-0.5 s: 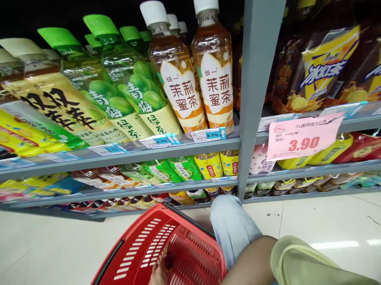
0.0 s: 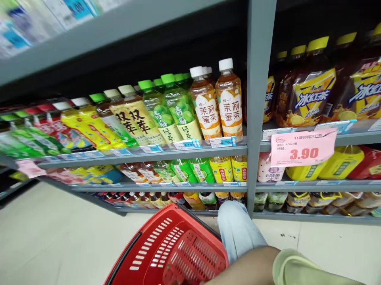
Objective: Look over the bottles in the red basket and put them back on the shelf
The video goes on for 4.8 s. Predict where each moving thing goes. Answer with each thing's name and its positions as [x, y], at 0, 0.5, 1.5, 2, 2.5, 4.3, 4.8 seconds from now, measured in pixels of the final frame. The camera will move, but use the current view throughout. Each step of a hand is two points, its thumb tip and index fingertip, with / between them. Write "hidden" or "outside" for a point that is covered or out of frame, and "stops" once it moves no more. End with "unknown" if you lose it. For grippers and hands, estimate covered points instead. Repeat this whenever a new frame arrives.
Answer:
iced tea bottle with yellow cap: [176, 277] outside [173, 269] [175, 274] stops

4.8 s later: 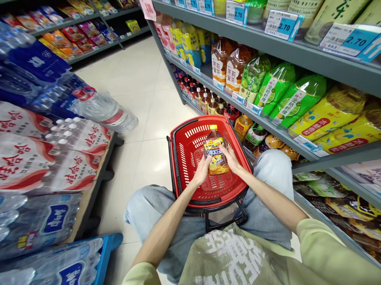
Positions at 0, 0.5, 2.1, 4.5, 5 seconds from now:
iced tea bottle with yellow cap: [215, 152] [215, 153] [215, 152] [231, 156] [230, 156]
left hand: [211, 156]/[213, 151] [211, 156]/[214, 151] [211, 156]/[213, 152] [236, 188]/[224, 159] [236, 190]/[221, 158]

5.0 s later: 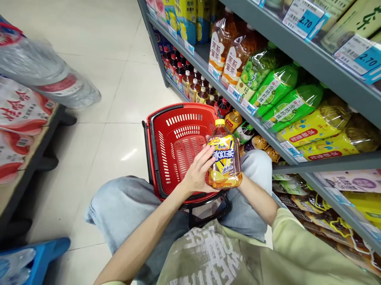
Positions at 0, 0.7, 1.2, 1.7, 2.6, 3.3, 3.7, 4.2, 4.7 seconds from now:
iced tea bottle with yellow cap: [223, 157] [221, 147] [211, 144] [211, 147] [205, 150] [183, 158] [190, 157] [208, 158] [210, 166]
left hand: [225, 193]/[216, 160] [221, 174]/[222, 149] [213, 162]/[202, 141] unknown

